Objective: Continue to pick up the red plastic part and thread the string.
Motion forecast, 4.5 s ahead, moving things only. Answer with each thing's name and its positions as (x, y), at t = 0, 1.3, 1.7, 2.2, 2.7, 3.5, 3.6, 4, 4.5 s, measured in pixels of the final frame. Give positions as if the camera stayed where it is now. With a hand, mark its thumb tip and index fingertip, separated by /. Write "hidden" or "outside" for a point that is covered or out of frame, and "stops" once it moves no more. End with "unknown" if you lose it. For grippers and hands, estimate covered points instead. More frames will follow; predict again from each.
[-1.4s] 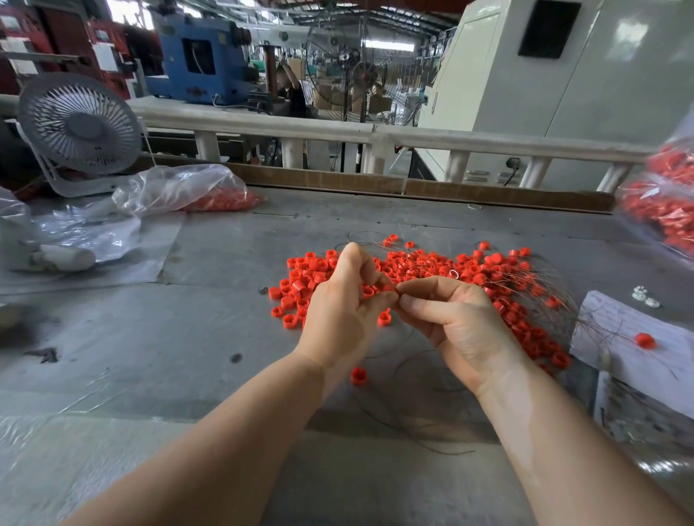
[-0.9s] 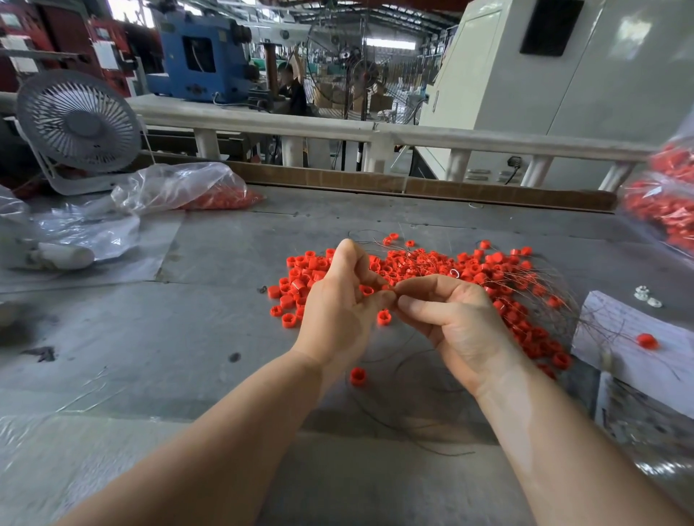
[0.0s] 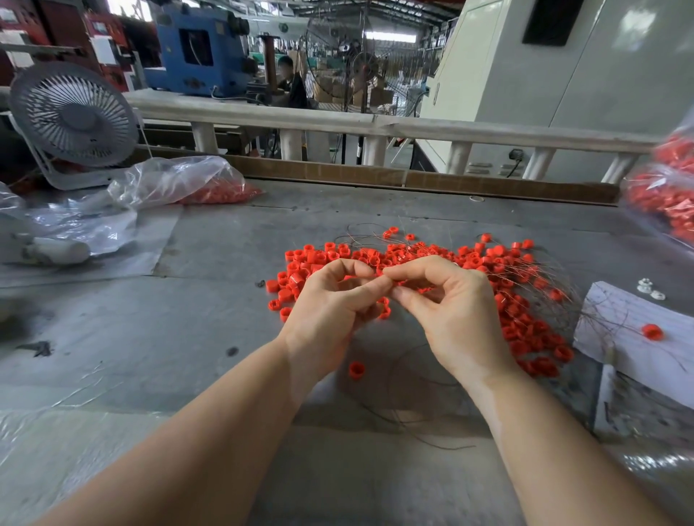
small red plastic cap: (380, 273) (398, 263) (400, 262) (404, 262) (403, 267) (400, 279) (393, 271) (393, 273) (394, 276)
thin brown string: hidden (379, 341) (380, 340) (401, 331) (397, 337) (407, 343) (408, 344) (413, 347) (395, 342)
left hand: (388, 282)/(372, 279) (396, 270)/(398, 261) (399, 269)/(398, 253) (397, 269)/(404, 255) (392, 274)/(399, 271) (397, 275)/(397, 270) (391, 277)/(392, 264) (389, 280)/(397, 262) (389, 281)/(403, 264)
right hand: (388, 286)/(379, 270) (399, 266)/(397, 258) (399, 268)/(397, 258) (394, 269)/(401, 260) (392, 274)/(396, 265) (391, 284)/(390, 272) (385, 284)/(393, 261) (405, 256)/(405, 265) (412, 255)/(406, 267)

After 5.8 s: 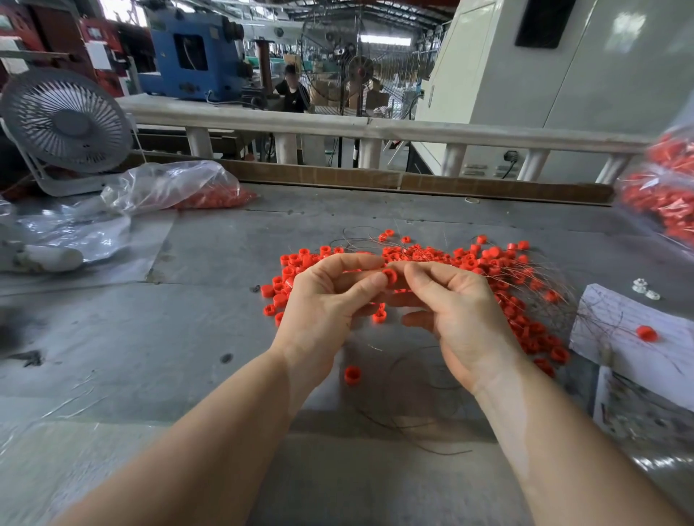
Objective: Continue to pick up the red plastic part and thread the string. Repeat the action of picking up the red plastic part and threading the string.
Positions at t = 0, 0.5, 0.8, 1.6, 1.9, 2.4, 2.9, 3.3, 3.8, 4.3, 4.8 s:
small red plastic cap: (389, 277) (394, 276) (392, 278) (398, 288) (394, 285) (391, 283) (379, 270) (371, 265) (323, 251) hidden hidden
thin brown string: (377, 348) (381, 351) (382, 351) (385, 352) (384, 354) (384, 361) (379, 353) (386, 287) (385, 253) (448, 275) hidden
left hand: (388, 281)/(387, 264) (393, 290)/(391, 270) (394, 290)/(395, 269) (399, 293)/(410, 278) (397, 291)/(402, 277) (395, 289)/(405, 274) (374, 272)/(384, 267) (367, 264)/(381, 275) (323, 250)/(335, 258) (351, 269)/(361, 265) (354, 273)/(362, 266)
right hand: (402, 263)/(386, 264) (397, 270)/(390, 269) (395, 275)/(391, 266) (393, 288)/(403, 279) (395, 282)/(394, 271) (389, 281)/(398, 268) (389, 280)/(387, 288) (392, 279)/(387, 288) (434, 256)/(430, 259) (458, 263)/(448, 241) (487, 260)/(467, 239)

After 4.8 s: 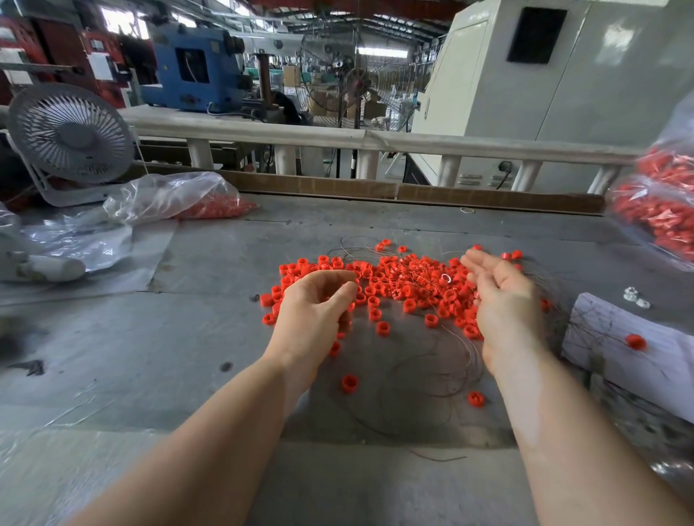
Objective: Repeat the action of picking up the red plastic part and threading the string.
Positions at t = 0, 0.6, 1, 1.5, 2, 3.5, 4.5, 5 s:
small red plastic cap: hidden hidden hidden (350, 308) (375, 314) (377, 289) stops
thin brown string: hidden hidden hidden hidden (393, 308) (390, 291) (421, 262) (435, 256)
left hand: (351, 283)/(359, 276) (331, 286)/(336, 273) (335, 298)/(340, 283) (356, 298)/(357, 281) (377, 309)/(390, 295) (370, 294)/(374, 270) (369, 301)/(375, 280) (370, 301)/(376, 281)
right hand: (480, 270)/(460, 249) (442, 300)/(436, 296) (424, 311)/(401, 304) (410, 309)/(389, 304) (390, 312)/(374, 293) (392, 291)/(386, 293) (422, 267)/(421, 263) (427, 264)/(432, 261)

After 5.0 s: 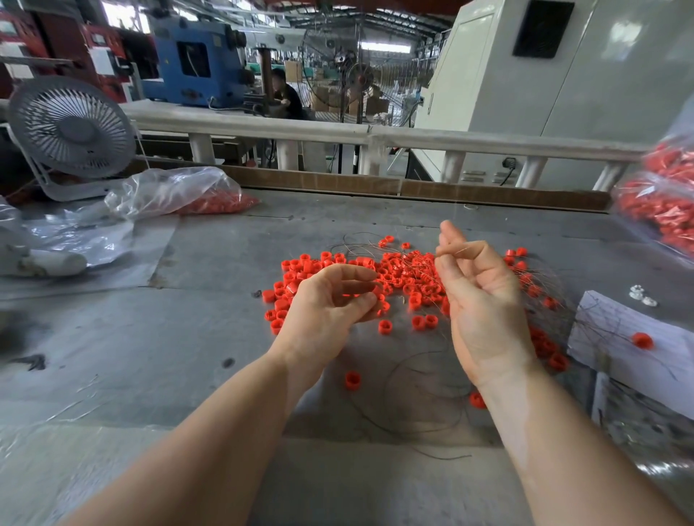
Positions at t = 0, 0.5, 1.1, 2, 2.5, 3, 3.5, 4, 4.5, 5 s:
thin brown string: (440, 253) (403, 285) (394, 276) (394, 283) (392, 284) (393, 283) (392, 284) (397, 279) (390, 284) (389, 287)
left hand: (373, 298)/(380, 278) (375, 295)/(381, 278) (377, 291)/(383, 266) (378, 293)/(375, 267) (375, 292)/(374, 269) (378, 294)/(380, 268) (382, 301)/(381, 266) (380, 298)/(381, 263) (379, 293)/(379, 266) (379, 294)/(383, 274)
right hand: (432, 261)/(438, 258) (413, 287)/(404, 286) (409, 279)/(394, 266) (406, 281)/(391, 282) (403, 283)/(388, 285) (404, 283)/(389, 285) (399, 283)/(382, 283) (404, 276)/(389, 277) (398, 283)/(384, 284) (398, 289)/(384, 291)

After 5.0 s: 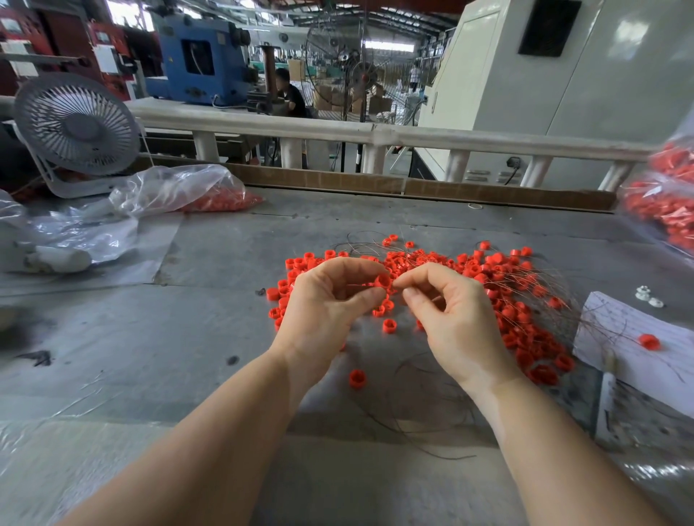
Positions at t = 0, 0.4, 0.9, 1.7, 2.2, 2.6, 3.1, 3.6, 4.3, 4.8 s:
left hand: (384, 293)/(389, 273) (385, 292)/(388, 272) (373, 280)/(390, 273) (376, 286)/(391, 274) (377, 290)/(392, 275) (380, 290)/(396, 275) (383, 294)/(400, 275) (380, 288)/(399, 267) (373, 286)/(396, 273) (382, 289)/(398, 274)

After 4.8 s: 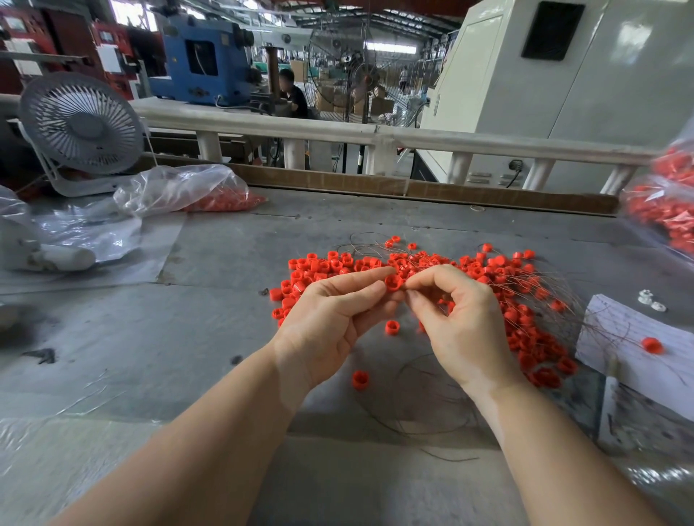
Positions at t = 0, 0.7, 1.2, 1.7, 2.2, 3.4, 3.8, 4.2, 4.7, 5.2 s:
small red plastic cap: (394, 282) (395, 285) (391, 279) (386, 269) (343, 253) (378, 268) (374, 270) (384, 277) (385, 280) (390, 281)
thin brown string: (406, 286) (407, 286) (404, 282) (399, 286) (402, 302) (402, 325) (403, 281) (398, 286) (399, 291) (403, 291)
left hand: (386, 291)/(402, 275) (387, 294)/(403, 275) (384, 289)/(400, 265) (378, 283)/(396, 260) (340, 260)/(345, 246) (374, 277)/(385, 259) (370, 277)/(380, 261) (377, 282)/(389, 267) (377, 287)/(392, 271) (377, 292)/(401, 276)
right hand: (405, 290)/(399, 292) (405, 290)/(398, 291) (405, 289)/(395, 284) (399, 288)/(383, 282) (421, 304)/(399, 291) (402, 320)/(395, 320) (403, 273)/(393, 278) (397, 288)/(393, 284) (399, 293)/(392, 295) (403, 294)/(395, 300)

